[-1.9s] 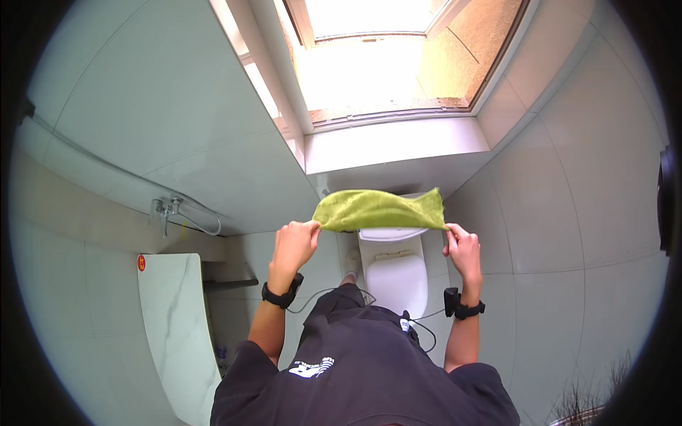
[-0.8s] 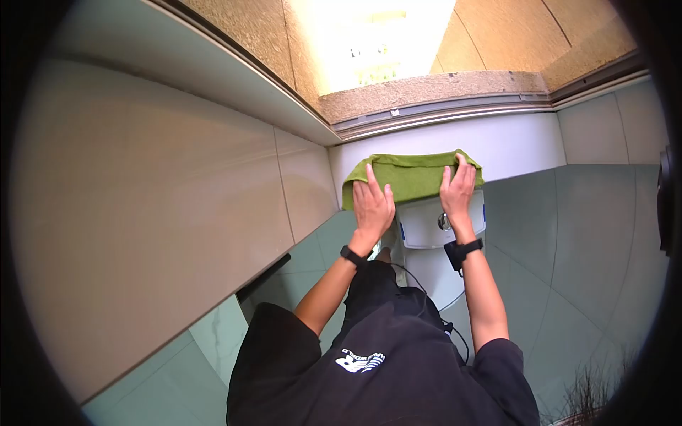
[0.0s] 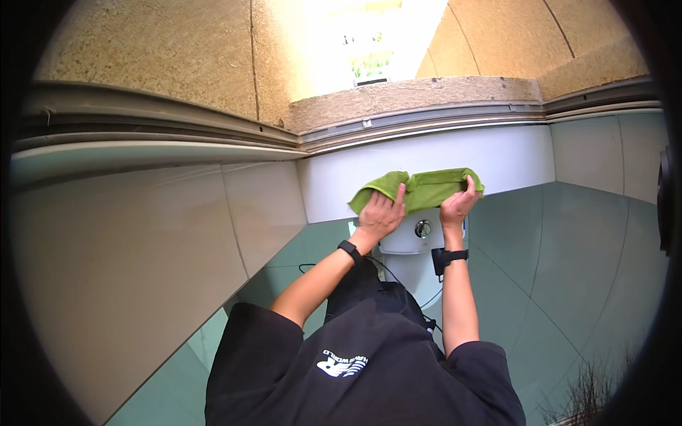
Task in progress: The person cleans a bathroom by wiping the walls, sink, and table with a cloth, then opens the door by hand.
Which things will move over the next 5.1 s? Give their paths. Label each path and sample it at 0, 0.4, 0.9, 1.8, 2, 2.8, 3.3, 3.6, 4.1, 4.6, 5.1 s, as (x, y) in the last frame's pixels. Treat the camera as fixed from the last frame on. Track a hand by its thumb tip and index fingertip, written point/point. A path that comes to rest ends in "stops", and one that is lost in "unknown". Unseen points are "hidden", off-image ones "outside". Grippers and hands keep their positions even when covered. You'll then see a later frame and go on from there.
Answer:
green cleaning cloth: (418, 190) (481, 180) (516, 164) (497, 164) (457, 173) (379, 204) (395, 206) (397, 209) (454, 299) (351, 423) outside
left hand: (401, 206)/(402, 183) (463, 204)/(478, 183) (512, 185)/(517, 160) (496, 189)/(494, 162) (452, 191)/(443, 161) (365, 203)/(349, 179) (374, 208)/(363, 183) (382, 188)/(381, 158) (376, 291)/(387, 278) outside outside
right hand: (461, 192)/(470, 175) (508, 175)/(514, 158) (533, 150)/(541, 138) (509, 148)/(519, 132) (465, 158)/(477, 135) (396, 202)/(403, 175) (433, 230)/(445, 203) (425, 260)/(436, 237) (508, 321)/(518, 312) (446, 382)/(442, 373) outside

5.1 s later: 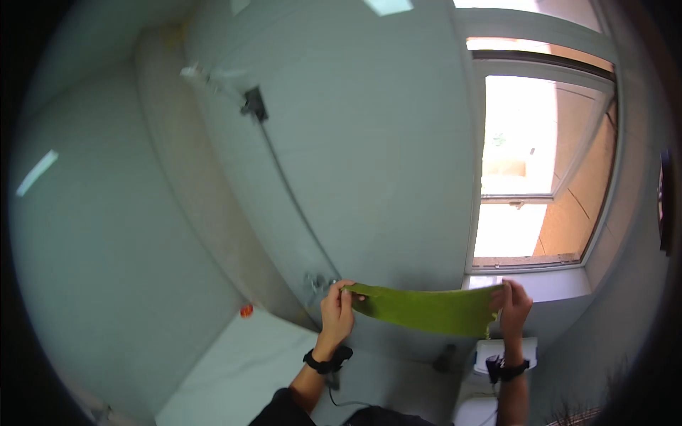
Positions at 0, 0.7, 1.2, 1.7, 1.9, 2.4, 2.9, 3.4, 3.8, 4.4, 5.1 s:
green cleaning cloth: (426, 310) (410, 92) (420, 80) (433, 110) (441, 147) (439, 237) (412, 146) (357, 102) (360, 140) (407, 250) (386, 188)
left hand: (348, 290)/(353, 281) (370, 102)/(350, 80) (402, 64)/(381, 47) (434, 111)/(417, 85) (444, 148)/(428, 124) (435, 239)/(430, 220) (366, 140)/(343, 127) (322, 87)/(298, 81) (342, 128)/(323, 112) (396, 256)/(397, 248) (370, 183)/(353, 167)
right hand: (507, 283)/(503, 281) (443, 79)/(469, 57) (443, 61)/(457, 50) (441, 119)/(451, 91) (445, 163)/(459, 131) (445, 245)/(461, 216) (443, 144)/(463, 114) (386, 81)/(402, 55) (373, 125)/(378, 98) (415, 257)/(407, 244) (413, 177)/(419, 155)

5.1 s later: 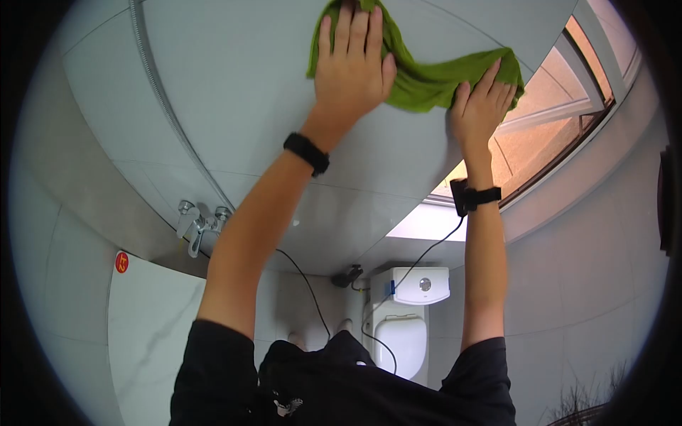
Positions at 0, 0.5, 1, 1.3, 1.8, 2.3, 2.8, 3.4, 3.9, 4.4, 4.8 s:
green cleaning cloth: (413, 77) (376, 207) (371, 294) (339, 364) outside hidden hidden hidden hidden hidden outside
left hand: (388, 55)/(377, 10) (355, 212)/(366, 200) (315, 307)/(323, 301) (275, 372)/(275, 370) outside unknown
right hand: (460, 81)/(494, 60) (386, 215)/(397, 194) (418, 292)/(419, 279) (407, 334)/(408, 330) outside unknown

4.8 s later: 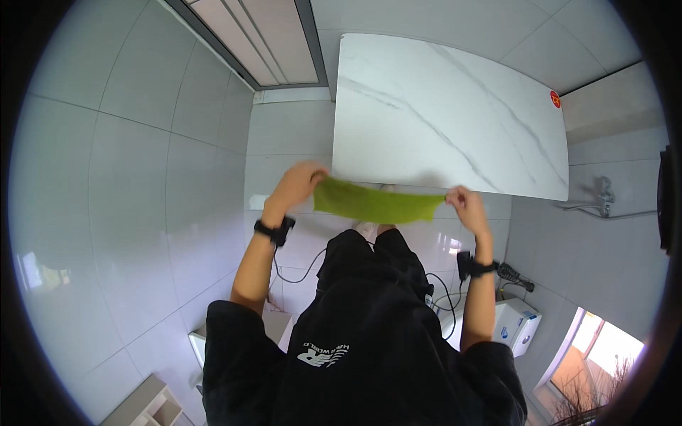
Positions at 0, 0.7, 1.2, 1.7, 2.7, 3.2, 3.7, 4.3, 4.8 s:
green cleaning cloth: (378, 203) (382, 148) (388, 130) (382, 80) (380, 52) (370, 88) (372, 165) (423, 168) (427, 131)
left hand: (319, 176)/(324, 173) (363, 161)/(374, 146) (375, 140)/(385, 129) (373, 86)/(382, 73) (371, 55)/(376, 42) (363, 95)/(365, 78) (368, 181)/(366, 160) (415, 173)/(421, 160) (420, 135)/(421, 120)
right hand: (450, 196)/(449, 194) (397, 163)/(386, 150) (402, 142)/(390, 133) (392, 91)/(384, 80) (388, 56)/(383, 45) (374, 98)/(372, 79) (379, 179)/(373, 156) (432, 175)/(426, 161) (432, 133)/(427, 119)

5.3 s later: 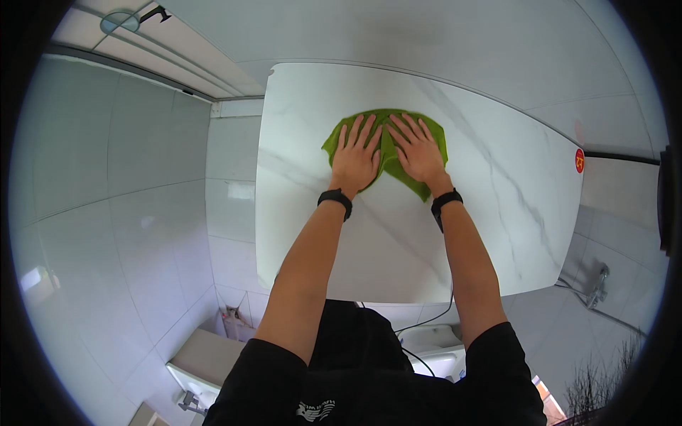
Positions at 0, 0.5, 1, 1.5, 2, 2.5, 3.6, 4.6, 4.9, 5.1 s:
green cleaning cloth: (386, 145) (404, 103) (398, 146) (419, 261) (443, 225) (456, 141) (457, 112) (577, 166) (567, 160) (565, 161)
left hand: (378, 151)/(379, 126) (396, 101)/(397, 81) (393, 152)/(389, 128) (411, 266)/(413, 245) (429, 231)/(437, 210) (448, 148)/(452, 126) (444, 113)/(449, 92) (574, 170)/(578, 155) (566, 159)/(569, 143) (564, 161)/(568, 146)
right hand: (397, 149)/(389, 126) (414, 103)/(407, 82) (408, 147)/(399, 125) (429, 266)/(425, 250) (456, 233)/(450, 216) (466, 146)/(460, 127) (465, 119)/(463, 98) (582, 172)/(585, 160) (572, 159)/(574, 146) (571, 160)/(573, 147)

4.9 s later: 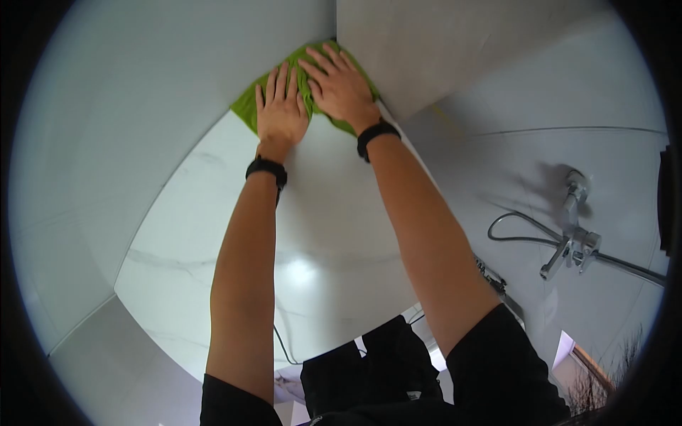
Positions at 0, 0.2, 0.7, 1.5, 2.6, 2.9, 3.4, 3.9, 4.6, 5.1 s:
green cleaning cloth: (306, 91) (306, 93) (366, 193) (341, 302) (354, 286) (384, 310) (375, 349) (420, 369) (448, 413) (440, 418)
left hand: (299, 94)/(292, 68) (300, 100)/(292, 73) (363, 201)/(357, 172) (337, 315)/(330, 300) (349, 291)/(342, 281) (378, 313)/(374, 307) (357, 356)/(353, 351) (405, 370)/(405, 366) (449, 411)/(453, 412) (456, 413)/(458, 414)
right hand: (310, 81)/(302, 60) (310, 84)/(301, 64) (376, 191)/(367, 168) (351, 300)/(336, 290) (359, 289)/(348, 281) (391, 314)/(385, 309) (372, 351)/(366, 348) (431, 371)/(429, 369) (440, 416)/(440, 417) (426, 421)/(425, 421)

